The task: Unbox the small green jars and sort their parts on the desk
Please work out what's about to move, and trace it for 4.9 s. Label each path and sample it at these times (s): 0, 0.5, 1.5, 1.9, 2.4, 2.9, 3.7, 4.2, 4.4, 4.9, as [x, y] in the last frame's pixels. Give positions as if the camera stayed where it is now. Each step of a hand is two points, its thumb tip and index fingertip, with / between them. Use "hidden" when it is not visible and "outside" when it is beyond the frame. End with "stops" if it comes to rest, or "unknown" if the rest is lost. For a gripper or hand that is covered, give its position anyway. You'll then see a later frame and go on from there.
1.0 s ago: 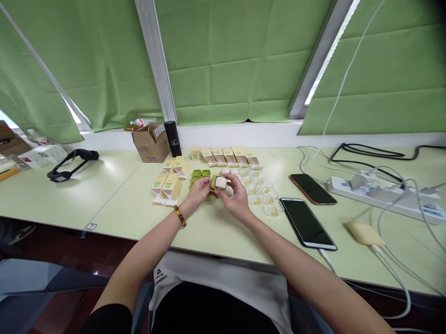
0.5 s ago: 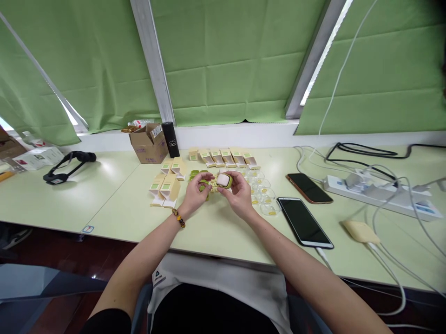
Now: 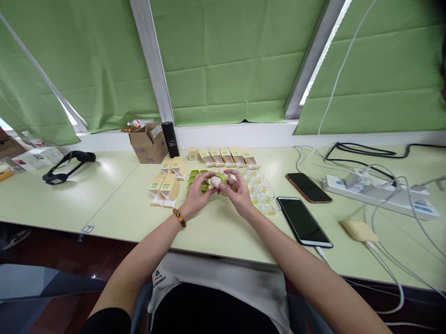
green translucent jar shell: [222, 180] [220, 182] [213, 184] [211, 183] [212, 183] [212, 183] [207, 175] stops
white inner jar cup: [216, 182] [217, 180] [218, 184] [216, 185] [215, 184] [220, 183] [235, 170] [234, 175] [235, 184] [238, 195]
left hand: [217, 187]/[215, 174] [216, 185]/[215, 174] [214, 185]/[217, 176] [212, 184]/[217, 177] [210, 182]/[217, 179] [219, 188]/[217, 177] [208, 178]/[205, 168] [208, 182]/[206, 168] stops
right hand: [221, 185]/[225, 173] [223, 178]/[222, 175] [218, 189]/[213, 178] [218, 188]/[212, 178] [218, 187]/[211, 179] [220, 186]/[218, 179] [241, 168]/[231, 171] [232, 180]/[236, 170] [236, 188]/[234, 181] [242, 196]/[240, 193]

